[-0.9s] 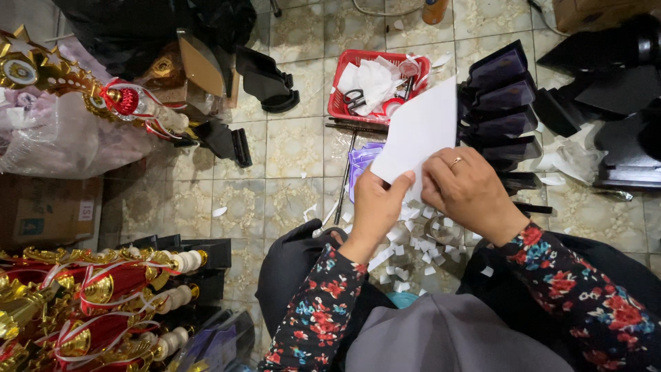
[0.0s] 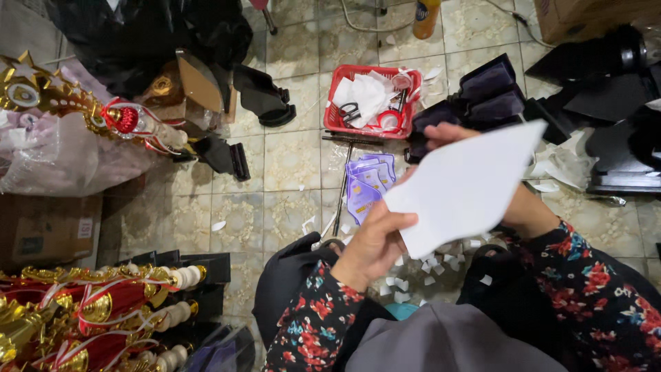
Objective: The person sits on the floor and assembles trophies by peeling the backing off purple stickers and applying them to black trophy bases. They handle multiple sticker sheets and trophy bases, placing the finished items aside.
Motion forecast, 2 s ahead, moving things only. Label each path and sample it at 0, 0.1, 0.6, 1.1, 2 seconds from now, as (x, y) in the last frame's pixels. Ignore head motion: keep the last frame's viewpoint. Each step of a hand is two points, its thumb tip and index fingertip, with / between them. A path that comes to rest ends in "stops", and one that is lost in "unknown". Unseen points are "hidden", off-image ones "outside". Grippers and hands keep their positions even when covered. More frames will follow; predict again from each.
purple sticker with white backing: (463, 190) (472, 198) (404, 207) (400, 231) (397, 207)
left hand: (417, 214)/(419, 169) (421, 222)/(426, 174) (335, 157)/(380, 138) (377, 176)/(416, 178) (362, 167)/(368, 159)
right hand: (446, 182)/(443, 127) (449, 180)/(444, 133) (434, 217)/(423, 207) (427, 232)/(418, 226) (431, 203)/(422, 186)

